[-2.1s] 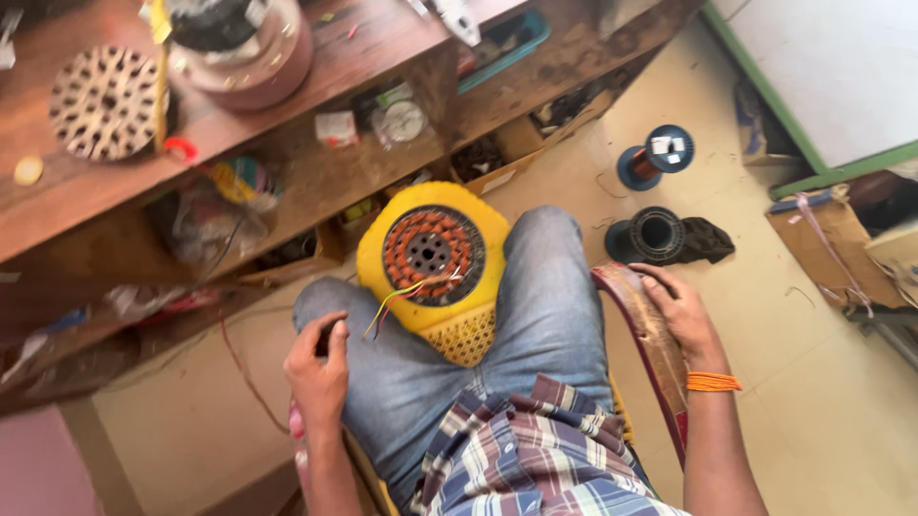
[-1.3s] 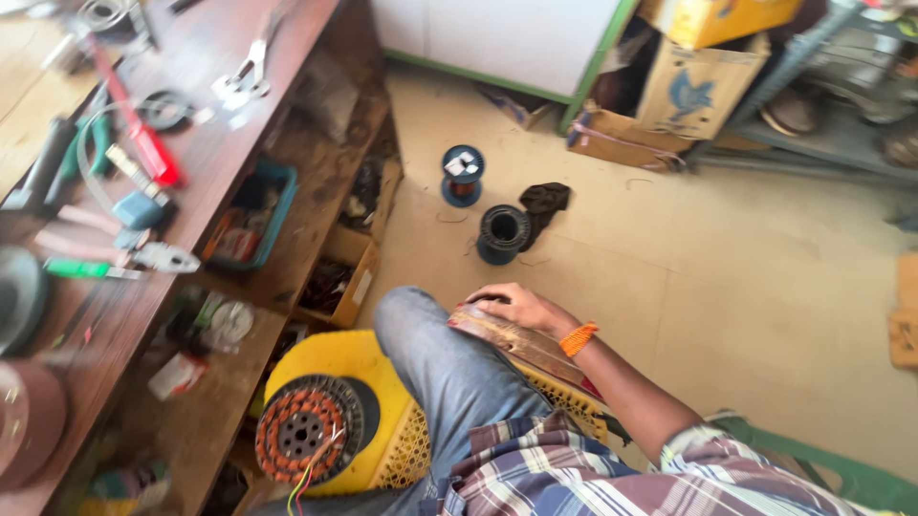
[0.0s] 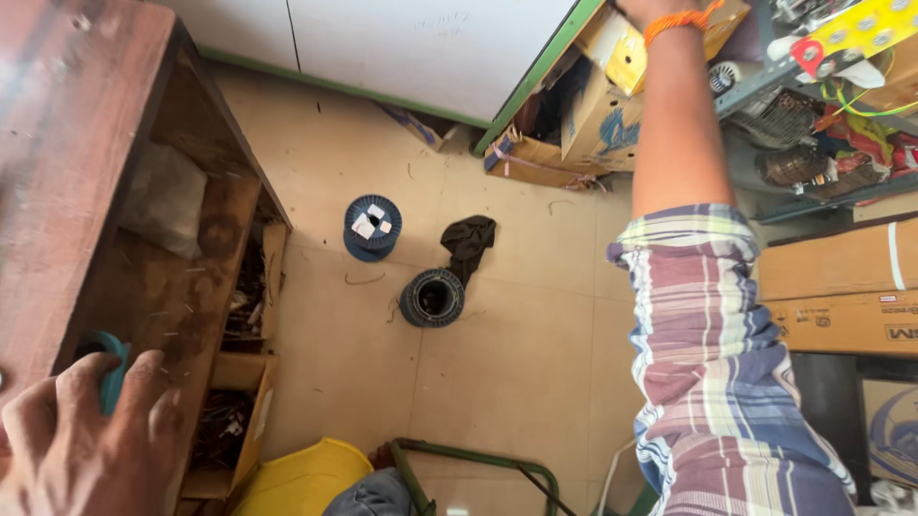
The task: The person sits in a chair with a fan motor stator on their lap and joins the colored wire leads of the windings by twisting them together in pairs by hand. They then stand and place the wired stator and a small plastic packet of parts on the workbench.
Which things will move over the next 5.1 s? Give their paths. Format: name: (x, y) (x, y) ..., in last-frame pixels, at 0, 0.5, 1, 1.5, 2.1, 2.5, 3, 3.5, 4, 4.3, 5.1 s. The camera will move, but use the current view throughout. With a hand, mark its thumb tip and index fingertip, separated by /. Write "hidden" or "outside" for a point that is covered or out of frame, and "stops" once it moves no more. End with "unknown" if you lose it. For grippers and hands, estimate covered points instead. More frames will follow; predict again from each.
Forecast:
left hand: (163, 399)/(142, 354) (150, 422)/(139, 406) (187, 492)/(141, 465) outside outside outside outside outside outside outside outside

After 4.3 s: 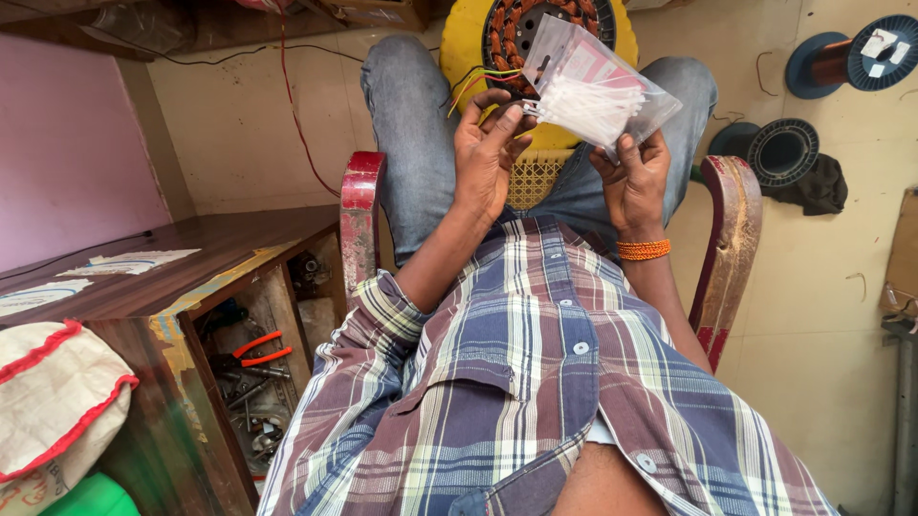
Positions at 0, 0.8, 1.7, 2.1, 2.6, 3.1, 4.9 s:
clear plastic packet of cable ties: (594, 86) (599, 90) (604, 89) (586, 109) (670, 41) outside hidden
small bunch of white cable ties: hidden hidden (556, 137) (535, 130) (506, 121) (510, 113) (683, 61)
left hand: (516, 107)/(507, 90) (540, 125)/(538, 105) (510, 130)/(519, 122) (547, 129)/(552, 130) (447, 81)/(467, 81) (457, 100)/(468, 91) unknown
right hand: (627, 127)/(628, 102) (620, 128)/(624, 105) (623, 126)/(626, 92) (610, 129)/(606, 91) (687, 85)/(683, 48) outside (689, 87)/(686, 82)

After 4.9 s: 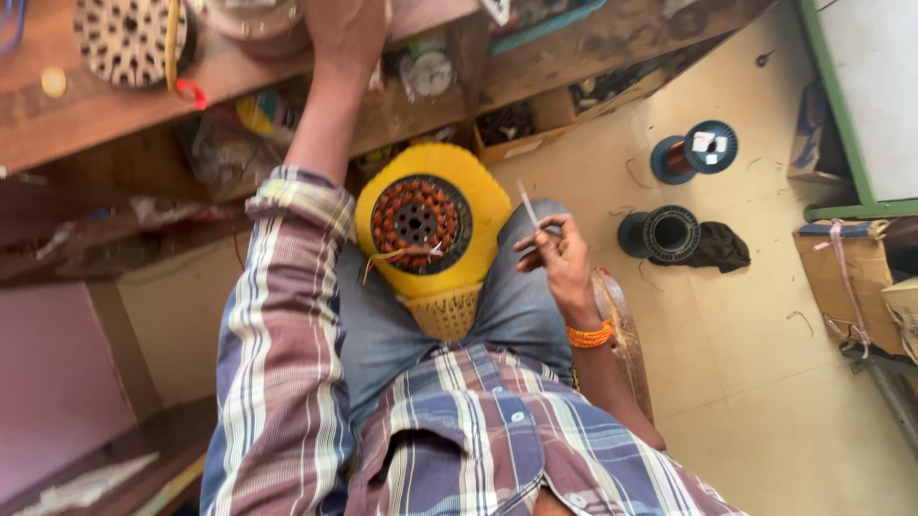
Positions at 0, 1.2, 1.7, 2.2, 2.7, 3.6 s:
small bunch of white cable ties: (529, 211) (482, 236) (519, 45) hidden hidden outside
right hand: (539, 228)/(539, 223) (494, 249)/(491, 246) (527, 84)/(530, 90) outside outside outside

